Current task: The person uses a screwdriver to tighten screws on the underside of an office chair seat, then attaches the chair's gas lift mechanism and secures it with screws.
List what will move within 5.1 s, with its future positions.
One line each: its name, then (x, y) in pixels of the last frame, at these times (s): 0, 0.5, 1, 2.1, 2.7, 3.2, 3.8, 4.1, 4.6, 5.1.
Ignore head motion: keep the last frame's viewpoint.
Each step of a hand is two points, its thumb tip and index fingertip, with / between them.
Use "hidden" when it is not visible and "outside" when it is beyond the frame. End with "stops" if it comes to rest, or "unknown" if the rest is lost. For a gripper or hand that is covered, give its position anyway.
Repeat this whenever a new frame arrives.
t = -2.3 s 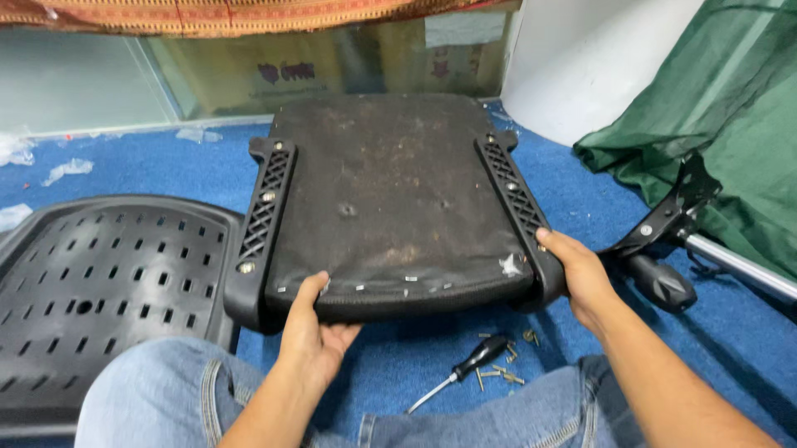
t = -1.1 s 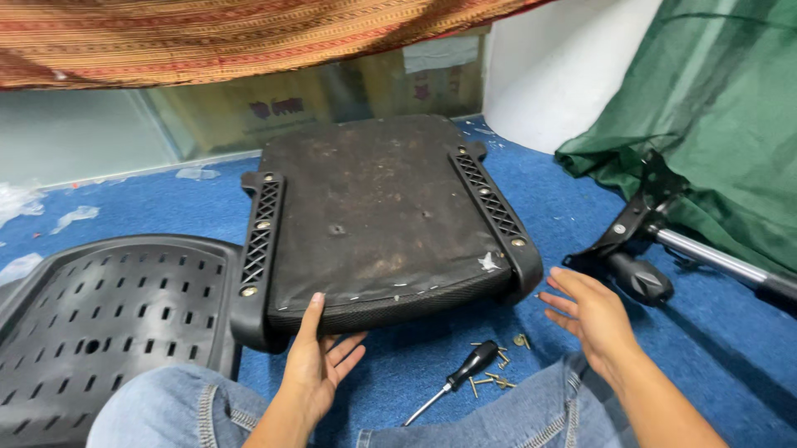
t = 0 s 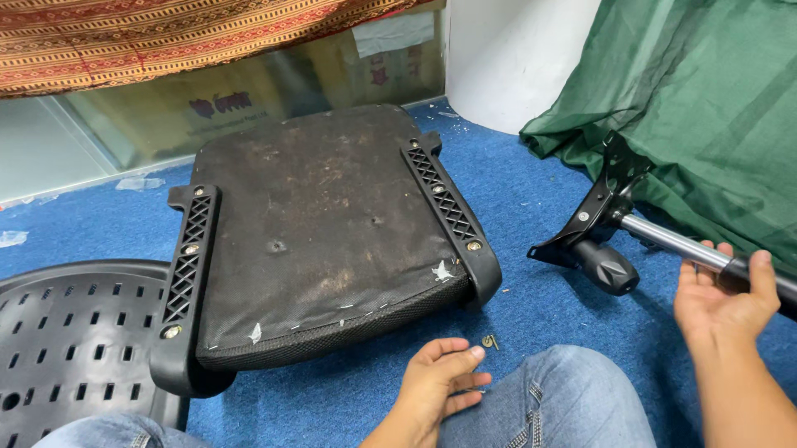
gas lift mechanism with mounting plate: (629, 224) (627, 223) (618, 237) (602, 169) (289, 125) (273, 168) (280, 170) (283, 169) (287, 178) (281, 172)
left hand: (480, 352)/(470, 346) (632, 296)/(575, 268) (602, 313)/(553, 276) (526, 263)/(524, 195) (331, 214)/(311, 169) (298, 232)/(278, 198) (287, 234)/(278, 198) (279, 235)/(254, 214) (266, 277)/(226, 240) (259, 261)/(227, 261)
right hand: (765, 254)/(741, 250) (790, 264)/(766, 255) (781, 277)/(776, 278) outside outside outside (290, 95)/(298, 86) (367, 234)/(374, 210) (364, 249)/(373, 221) (356, 240)/(373, 216)

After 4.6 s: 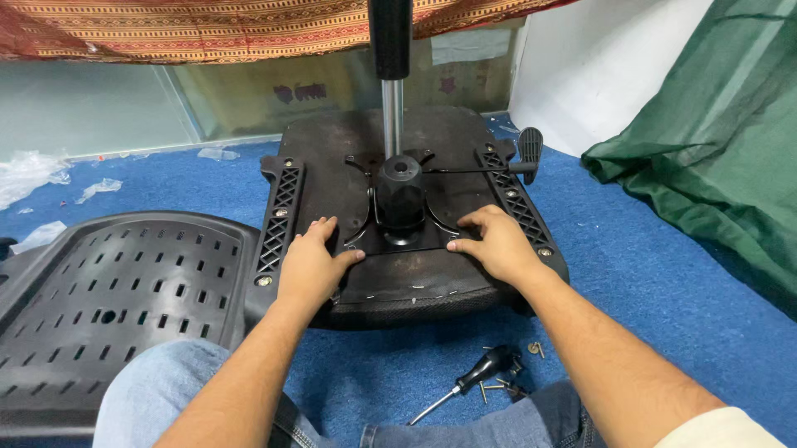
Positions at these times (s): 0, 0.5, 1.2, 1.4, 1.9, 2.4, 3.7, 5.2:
left hand: (361, 258)/(331, 219) (360, 242)/(330, 237) (361, 232)/(329, 235) (362, 231)/(331, 234) (352, 232)/(341, 216) (350, 236)/(346, 219) (349, 233)/(343, 218) (327, 238)/(341, 216)
right hand: (452, 249)/(463, 225) (445, 239)/(463, 220) (441, 229)/(465, 216) (443, 225)/(467, 214) (444, 226)/(455, 210) (442, 224)/(450, 208) (437, 223)/(442, 207) (457, 223)/(447, 202)

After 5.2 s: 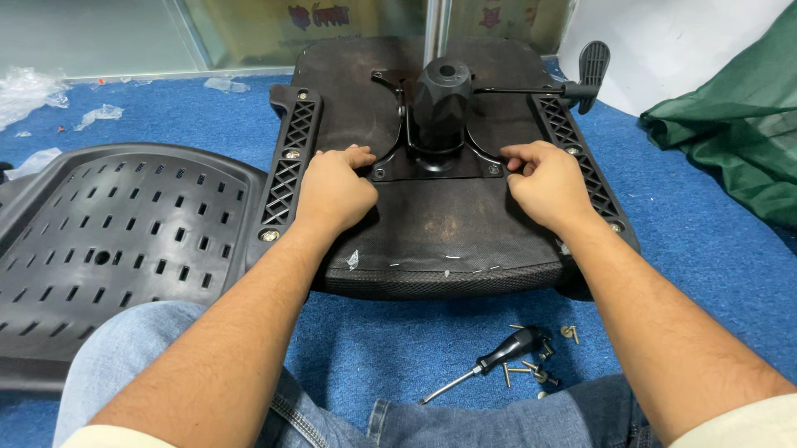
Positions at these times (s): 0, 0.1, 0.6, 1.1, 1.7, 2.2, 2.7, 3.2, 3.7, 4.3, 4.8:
gas lift mechanism with mounting plate: (441, 95) (442, 96) (442, 95) (441, 102) (438, 100) (439, 97) (440, 97) (443, 97) (439, 97) (447, 92) (455, 109)
left hand: (357, 183)/(374, 157) (364, 182)/(375, 158) (367, 179)/(372, 158) (374, 182)/(373, 161) (370, 180)/(372, 158) (371, 180)/(376, 161) (369, 179)/(376, 161) (372, 181)/(379, 168) (370, 181)/(375, 169) (376, 180)/(373, 163) (436, 266)/(427, 251)
right hand: (513, 176)/(503, 150) (506, 186)/(505, 156) (501, 179)/(506, 163) (498, 178)/(503, 169) (496, 175)/(502, 165) (496, 177)/(504, 164) (494, 177)/(502, 159) (498, 178)/(505, 162) (489, 179)/(501, 161) (525, 179)/(523, 160) (613, 315)/(607, 305)

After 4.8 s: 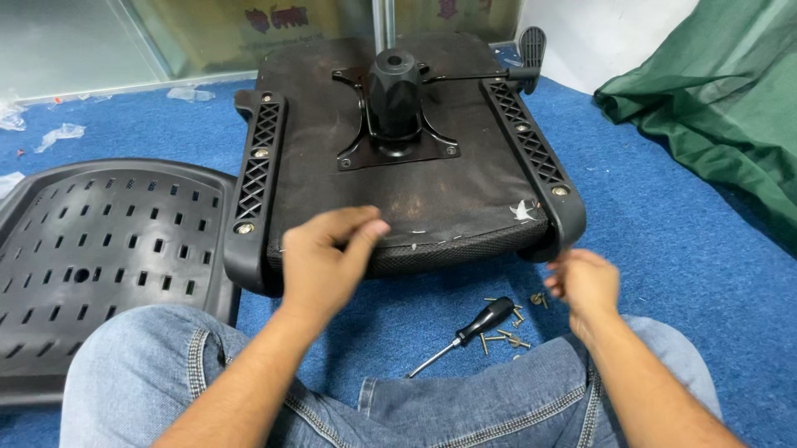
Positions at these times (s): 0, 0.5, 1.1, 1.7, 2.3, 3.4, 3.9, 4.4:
small metal screw: hidden hidden hidden hidden hidden (461, 300) (429, 204) (467, 139)
left hand: (382, 228)/(374, 216) (407, 258)/(396, 248) (413, 259)/(400, 251) (415, 255)/(404, 246) (463, 315)/(455, 294) (447, 290)/(446, 273) (423, 209)/(424, 197) (361, 180)/(351, 166)
right hand: (559, 267)/(553, 258) (502, 314)/(494, 292) (494, 315)/(490, 302) (529, 280)/(519, 272) (502, 333)/(499, 327) (466, 303)/(465, 296) (437, 200)/(431, 192) (475, 129)/(475, 126)

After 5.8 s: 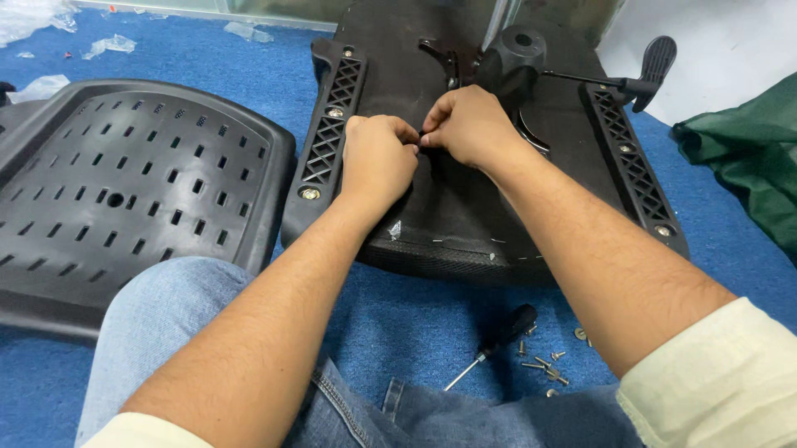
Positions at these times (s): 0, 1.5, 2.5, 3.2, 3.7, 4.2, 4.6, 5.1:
black-handled screwdriver: (488, 348) (480, 348) (528, 249) (477, 52) (446, 51) (435, 46) (437, 53) (443, 67)
right hand: (422, 140)/(427, 129) (494, 306)/(522, 332) (584, 184)/(560, 166) outside outside outside (426, 6)/outside (438, 31)/outside

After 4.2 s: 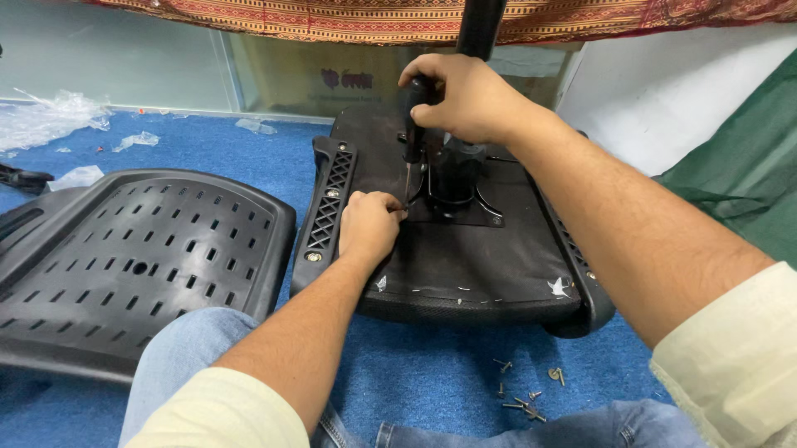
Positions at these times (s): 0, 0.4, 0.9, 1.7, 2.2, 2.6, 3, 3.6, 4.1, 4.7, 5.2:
black-handled screwdriver: (412, 147) (414, 152) (418, 160) (419, 160) (414, 160) (422, 164) (430, 166) (419, 163) (421, 156) (422, 155) (415, 158)
right hand: (418, 115)/(406, 81) (404, 121)/(416, 104) (414, 135)/(428, 105) (433, 137)/(454, 135) (410, 136)/(434, 125) (417, 132)/(452, 122) (450, 155)/(448, 116) (422, 129)/(449, 130) (414, 132)/(438, 115) (438, 145)/(424, 112) (418, 142)/(427, 120)

